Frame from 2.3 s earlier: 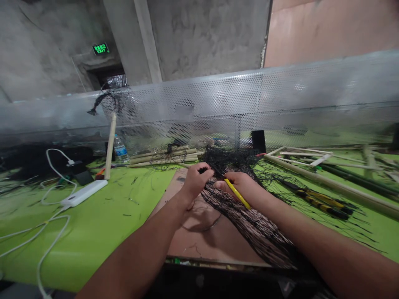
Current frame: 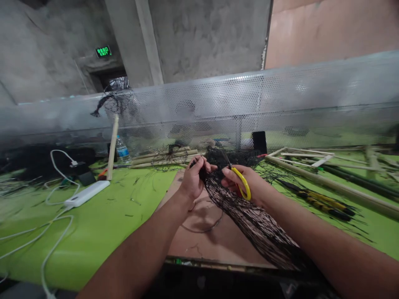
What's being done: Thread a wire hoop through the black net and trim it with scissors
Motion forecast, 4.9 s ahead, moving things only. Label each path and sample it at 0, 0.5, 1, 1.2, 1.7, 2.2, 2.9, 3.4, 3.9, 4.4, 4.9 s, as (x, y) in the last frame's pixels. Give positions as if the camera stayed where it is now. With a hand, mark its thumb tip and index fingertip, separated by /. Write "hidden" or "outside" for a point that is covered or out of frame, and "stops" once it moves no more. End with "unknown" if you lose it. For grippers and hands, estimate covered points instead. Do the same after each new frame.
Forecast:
yellow-handled scissors: (237, 172) (244, 169) (233, 186) (233, 185) (234, 185) (234, 186) (236, 173) (232, 179) (243, 168) (232, 184) (230, 186)
left hand: (203, 157)/(205, 162) (211, 162)/(211, 166) (214, 165)/(214, 170) (214, 166)/(214, 170) (214, 166)/(213, 172) (215, 167)/(213, 172) (213, 165)/(212, 168) (219, 169)/(219, 172) (222, 171)/(220, 173) (212, 162)/(210, 170) (213, 162)/(209, 172)
right hand: (224, 170)/(226, 176) (227, 168)/(229, 167) (219, 185)/(230, 185) (220, 184)/(232, 186) (219, 185)/(234, 189) (219, 185)/(234, 189) (223, 177)/(225, 170) (223, 180)/(225, 177) (228, 170)/(233, 164) (220, 183)/(226, 181) (217, 185)/(226, 187)

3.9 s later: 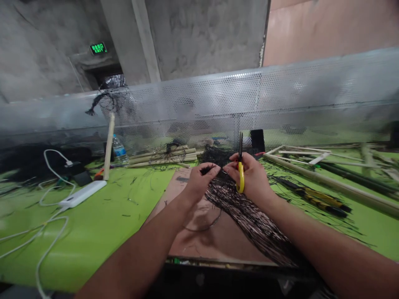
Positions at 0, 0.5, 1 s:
yellow-handled scissors: (241, 166) (230, 183) (228, 184)
left hand: (220, 169)/(218, 172) (209, 160)/(208, 168) (210, 161)/(207, 170)
right hand: (226, 168)/(231, 162) (218, 181)/(224, 179) (215, 184)/(224, 185)

